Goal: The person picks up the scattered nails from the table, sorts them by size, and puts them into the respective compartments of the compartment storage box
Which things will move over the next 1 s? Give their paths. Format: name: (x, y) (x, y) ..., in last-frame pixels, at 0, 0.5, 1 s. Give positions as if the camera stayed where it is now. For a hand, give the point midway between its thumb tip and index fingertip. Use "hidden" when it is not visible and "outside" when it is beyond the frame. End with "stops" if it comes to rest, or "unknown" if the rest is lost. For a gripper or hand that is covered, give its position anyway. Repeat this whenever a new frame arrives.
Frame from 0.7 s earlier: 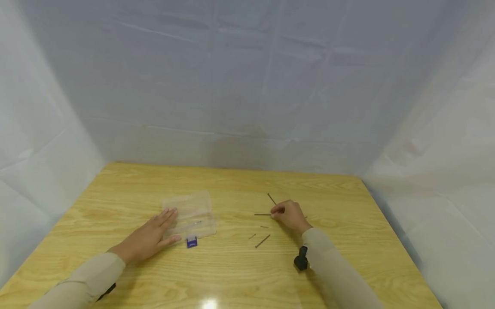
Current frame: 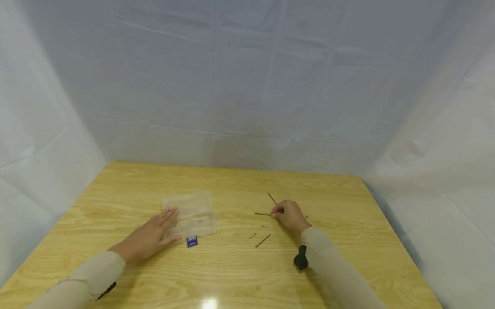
long dark nail: (264, 214) (262, 213) (242, 211)
right hand: (264, 213) (262, 213) (243, 211)

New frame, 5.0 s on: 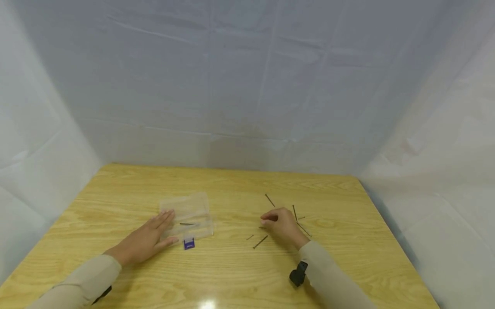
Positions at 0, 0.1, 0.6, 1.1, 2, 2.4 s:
long dark nail: (261, 242) (261, 242) (260, 242) (259, 241) (251, 233) (232, 226)
right hand: (254, 218) (256, 222) (258, 232) (258, 234) (252, 230) (237, 223)

